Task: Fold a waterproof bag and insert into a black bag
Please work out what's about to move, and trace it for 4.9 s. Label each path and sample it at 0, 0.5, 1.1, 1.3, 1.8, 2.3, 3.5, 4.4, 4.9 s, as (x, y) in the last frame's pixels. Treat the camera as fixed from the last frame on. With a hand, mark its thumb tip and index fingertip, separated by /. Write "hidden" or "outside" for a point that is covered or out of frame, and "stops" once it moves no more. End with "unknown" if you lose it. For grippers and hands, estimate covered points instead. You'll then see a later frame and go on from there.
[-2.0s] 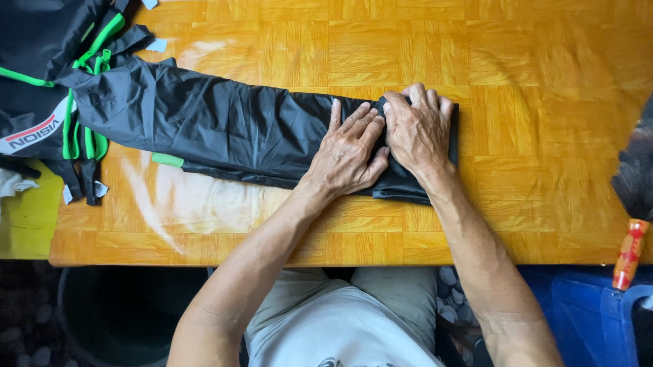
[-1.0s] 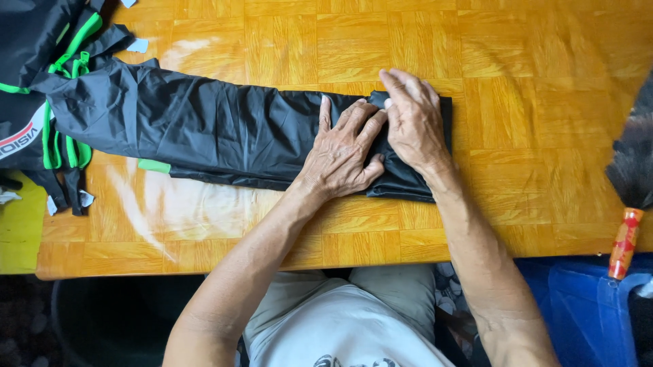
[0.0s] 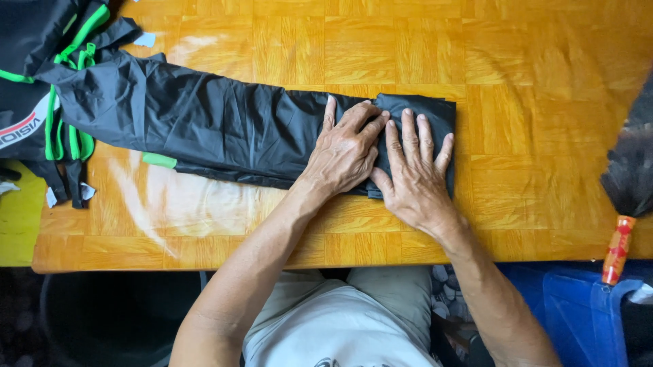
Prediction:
black waterproof bag with green strip: (263, 134) (262, 134) (276, 135) (279, 133) (285, 131) (362, 131) (367, 141) stops
left hand: (372, 145)/(387, 116) (373, 141)/(374, 122) (295, 201)/(269, 201) (287, 185)/(253, 191) (267, 133)/(238, 141) (291, 156)/(302, 119) (356, 97)/(361, 72) (397, 139)/(403, 109) (395, 155)/(399, 129)
right hand: (374, 171)/(390, 127) (374, 106)/(381, 96) (378, 104)/(387, 98) (378, 106)/(387, 98) (378, 105)/(387, 96) (379, 105)/(390, 100) (403, 106)/(408, 93) (485, 82)/(460, 83) (485, 81)/(460, 82)

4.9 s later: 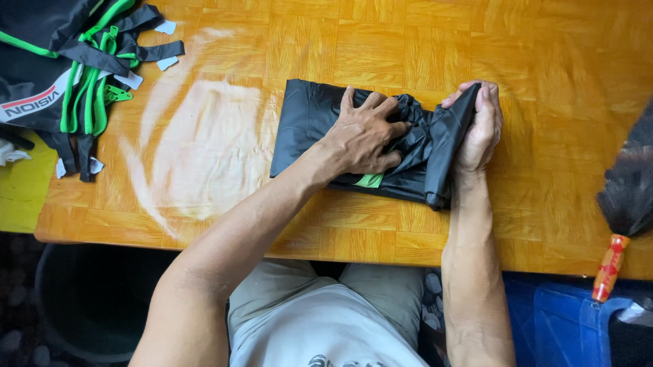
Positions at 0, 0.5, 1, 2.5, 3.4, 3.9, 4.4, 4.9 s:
black waterproof bag with green strip: (373, 143) (371, 139) (359, 141) (363, 142) stops
left hand: (396, 156)/(402, 132) (414, 166)/(425, 137) (407, 170)/(420, 132) (405, 146)/(392, 76) (389, 142)/(403, 105) (382, 121)/(403, 101) (379, 140)/(390, 108) (384, 145)/(386, 104)
right hand: (487, 89)/(463, 89) (493, 89)/(470, 89) (451, 87)/(435, 89) (377, 103)/(397, 73) (407, 125)/(423, 103) (359, 167)/(396, 112) (362, 171)/(387, 116) (365, 167)/(387, 114)

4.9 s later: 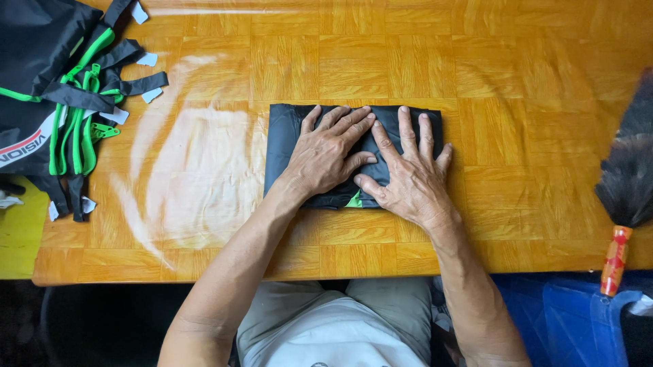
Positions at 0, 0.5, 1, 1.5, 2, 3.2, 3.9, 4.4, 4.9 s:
black waterproof bag with green strip: (354, 156) (354, 156) (353, 155) (357, 154) (348, 148) (319, 154) (300, 160) (298, 158) (343, 164)
left hand: (375, 158)/(373, 116) (375, 157)/(373, 115) (373, 156)/(374, 116) (366, 149)/(369, 120) (354, 150)/(358, 124) (320, 171)/(318, 163) (290, 152)/(276, 131) (289, 140)/(260, 110) (323, 154)/(294, 117)
right hand: (357, 181)/(374, 127) (349, 178)/(380, 122) (354, 171)/(400, 114) (470, 105)/(441, 105) (415, 78)/(386, 91) (312, 76)/(326, 100) (270, 87)/(298, 104) (260, 94)/(293, 97) (355, 92)/(384, 80)

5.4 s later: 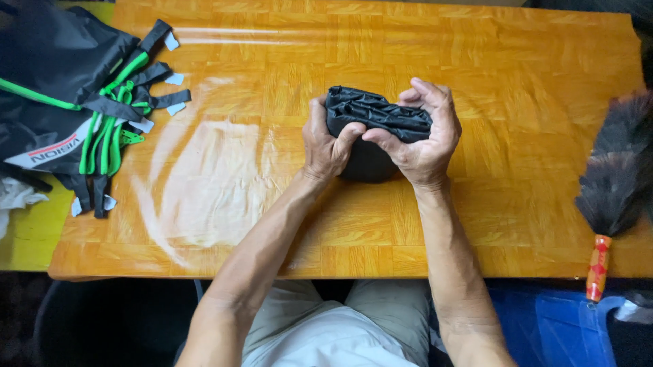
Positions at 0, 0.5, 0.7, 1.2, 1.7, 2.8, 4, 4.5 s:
black waterproof bag with green strip: (373, 133) (368, 141) (368, 142) (338, 117) (330, 102) (348, 116) (359, 131) (364, 139)
left hand: (364, 126)/(340, 100) (364, 144)/(337, 118) (374, 137)/(345, 110) (314, 88)/(308, 100) (291, 84)/(293, 99) (328, 98)/(311, 105) (372, 139)/(315, 90) (374, 151)/(344, 117)
right hand: (367, 131)/(418, 80) (399, 90)/(400, 113) (405, 79)/(404, 108) (370, 116)/(382, 109) (321, 153)/(332, 123) (371, 120)/(389, 119) (383, 118)/(392, 95) (431, 110)/(405, 117)

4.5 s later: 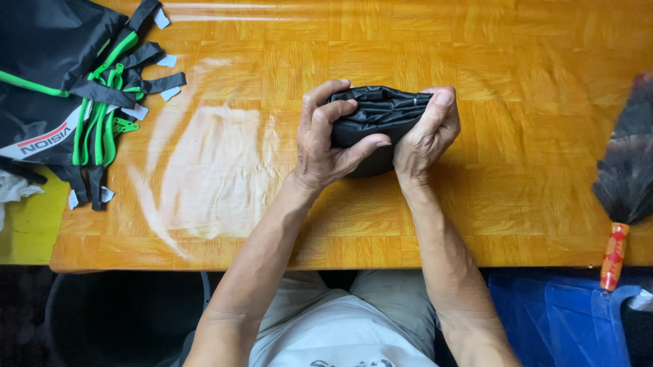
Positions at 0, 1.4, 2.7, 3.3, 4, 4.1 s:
black waterproof bag with green strip: (373, 126) (366, 157) (357, 147) (365, 139) (388, 109) (392, 109)
left hand: (386, 141)/(353, 104) (371, 86)/(352, 106) (363, 77)/(368, 67) (348, 85)/(347, 99) (328, 74)/(343, 69) (334, 76)/(349, 70)
right hand: (448, 95)/(419, 102) (371, 63)/(382, 86) (363, 85)/(374, 114) (348, 117)/(362, 90) (388, 99)/(412, 86) (390, 101)/(417, 90)

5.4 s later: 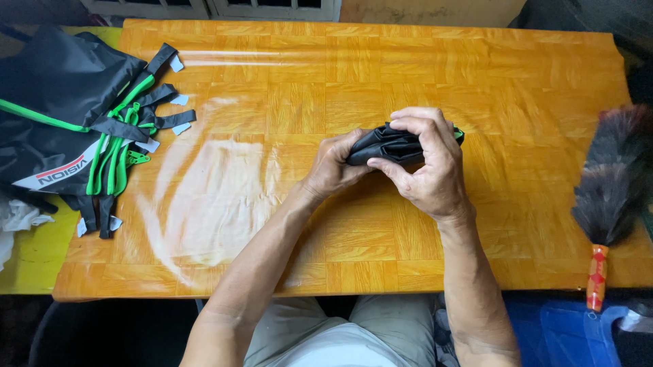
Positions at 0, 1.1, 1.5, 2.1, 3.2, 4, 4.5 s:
black waterproof bag with green strip: (400, 146) (400, 136) (405, 141) (392, 133) (356, 124) (354, 112) (352, 108)
left hand: (383, 162)/(384, 137) (383, 157)/(377, 133) (388, 161)/(383, 137) (388, 137)/(374, 121) (329, 115)/(328, 103) (325, 118)/(321, 111) (323, 118)/(316, 112)
right hand: (369, 159)/(392, 122) (420, 159)/(468, 123) (416, 154)/(445, 144) (425, 120)/(444, 103) (393, 122)/(383, 100) (318, 169)/(334, 145) (326, 171)/(342, 159)

